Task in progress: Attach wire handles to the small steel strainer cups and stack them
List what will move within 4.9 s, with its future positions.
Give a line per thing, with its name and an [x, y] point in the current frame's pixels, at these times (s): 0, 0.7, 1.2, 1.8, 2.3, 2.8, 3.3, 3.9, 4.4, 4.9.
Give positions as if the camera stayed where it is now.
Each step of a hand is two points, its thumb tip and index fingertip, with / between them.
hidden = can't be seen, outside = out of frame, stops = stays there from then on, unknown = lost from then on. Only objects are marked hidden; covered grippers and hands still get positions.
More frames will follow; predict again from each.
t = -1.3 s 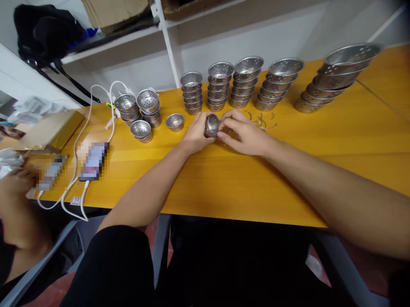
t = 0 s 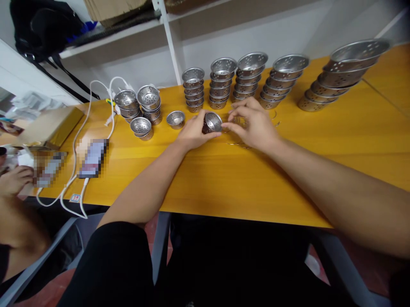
small perforated steel strainer cup: [176, 120] [176, 120] [177, 117] [211, 115] [220, 120] [218, 120] [216, 121] [215, 120] [200, 109] [207, 116]
left hand: [217, 136]/[211, 117] [207, 124]/[199, 105] [188, 125]/[176, 109] [217, 128]/[208, 101] [219, 131]/[223, 106] [222, 132]/[223, 103] [222, 133]/[224, 106] [218, 133]/[217, 106] [208, 118]/[194, 98] [212, 125]/[203, 106]
right hand: [220, 127]/[224, 122] [226, 130]/[227, 123] [228, 130]/[237, 132] [225, 127]/[217, 111] [217, 135]/[212, 135] [224, 121]/[227, 120] [221, 136]/[219, 127] [222, 137]/[222, 128] [226, 130]/[233, 125] [218, 138]/[211, 113]

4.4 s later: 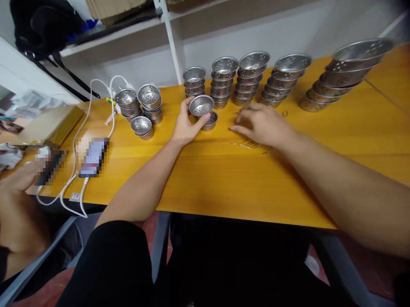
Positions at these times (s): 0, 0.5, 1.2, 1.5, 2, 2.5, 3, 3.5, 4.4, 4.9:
small perforated steel strainer cup: [201, 107] [208, 115] stops
small perforated steel strainer cup: [149, 96] [149, 96] [149, 96] [149, 96] [149, 91] [216, 86] [227, 104] [222, 117] [214, 119] [209, 120]
left hand: [209, 117]/[195, 97] [213, 124]/[204, 105] [192, 104]/[181, 88] [184, 101]/[165, 83] [185, 102]/[168, 86] [215, 121]/[215, 100] [219, 126]/[227, 114] [223, 133]/[222, 103] [221, 136]/[219, 105] [215, 136]/[214, 110]
right hand: [227, 130]/[234, 125] [219, 138]/[212, 112] [220, 139]/[214, 112] [219, 139]/[213, 115] [219, 139]/[213, 115] [222, 131]/[230, 85] [228, 123]/[222, 100] [221, 138]/[213, 131] [223, 134]/[215, 128] [221, 134]/[221, 134]

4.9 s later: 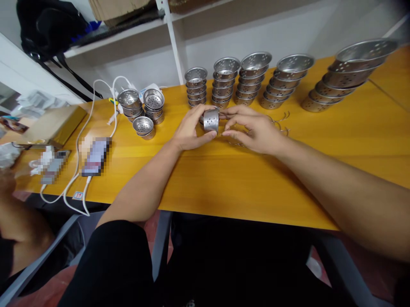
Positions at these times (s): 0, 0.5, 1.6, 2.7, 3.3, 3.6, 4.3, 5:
small perforated steel strainer cup: [211, 120] [201, 105] [212, 110] stops
small perforated steel strainer cup: [153, 100] [153, 100] [153, 100] [153, 100] [153, 91] [168, 71] [232, 108] [229, 112]
left hand: [216, 136]/[215, 110] [204, 118]/[194, 96] [211, 123]/[205, 101] [185, 103]/[168, 92] [189, 105]/[173, 95] [203, 110]/[191, 90] [226, 129]/[229, 118] [222, 131]/[222, 98]
right hand: [223, 135]/[222, 134] [228, 132]/[231, 128] [223, 135]/[216, 109] [223, 135]/[218, 108] [222, 137]/[219, 107] [222, 135]/[220, 105] [227, 132]/[227, 105] [220, 142]/[213, 115]

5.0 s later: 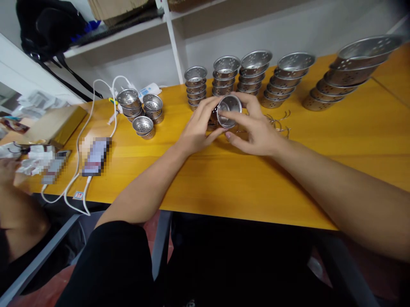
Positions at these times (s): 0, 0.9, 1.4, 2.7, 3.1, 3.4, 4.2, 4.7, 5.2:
small perforated steel strainer cup: [228, 112] [219, 112] [217, 115] [197, 99] [206, 102] [208, 103] stops
left hand: [222, 131]/[222, 98] [220, 133]/[220, 95] [220, 136]/[225, 98] [200, 112]/[187, 84] [206, 115]/[195, 88] [208, 117]/[199, 90] [211, 118]/[203, 95] [211, 119]/[204, 96] [175, 98]/[164, 95]
right hand: [220, 142]/[213, 115] [226, 131]/[221, 112] [225, 132]/[221, 126] [227, 131]/[226, 112] [221, 137]/[217, 106] [221, 139]/[218, 102] [222, 133]/[214, 104] [221, 137]/[216, 104] [222, 136]/[219, 103]

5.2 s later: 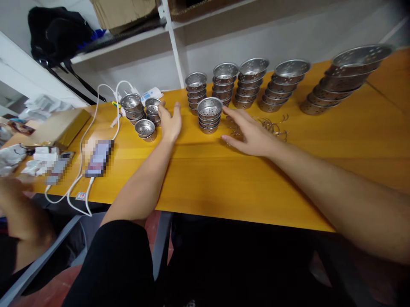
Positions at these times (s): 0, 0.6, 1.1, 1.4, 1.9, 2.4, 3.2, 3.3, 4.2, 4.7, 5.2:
small perforated steel strainer cup: [153, 107] [154, 105] [157, 107] [158, 105] [167, 104] [166, 104] [174, 88] [177, 89] [210, 101] [222, 115] [222, 121]
left hand: [177, 102]/[166, 99] [181, 104]/[170, 105] [181, 105]/[171, 101] [182, 106]/[173, 102] [183, 104]/[175, 102] [183, 106]/[176, 102] [184, 104]/[174, 92] unknown
right hand: [222, 139]/[219, 106] [222, 139]/[219, 106] [221, 140]/[218, 106] [222, 140]/[219, 106] [222, 140]/[219, 107] [222, 140]/[219, 107] [221, 140]/[220, 105] [222, 139]/[222, 103] [224, 135]/[226, 94] [222, 138]/[217, 113] [222, 142]/[219, 122]

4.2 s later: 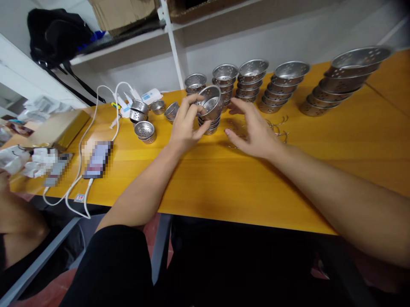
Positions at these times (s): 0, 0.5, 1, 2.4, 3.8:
small perforated steel strainer cup: [209, 103] [222, 117] [222, 123] [218, 118] [216, 123]
left hand: [216, 119]/[202, 115] [226, 133]/[213, 124] [229, 140]/[215, 128] [221, 138]/[217, 102] [221, 143]/[223, 106]
right hand: [223, 137]/[226, 95] [221, 140]/[217, 115] [222, 143]/[218, 124] [219, 146]/[218, 109] [221, 139]/[221, 132]

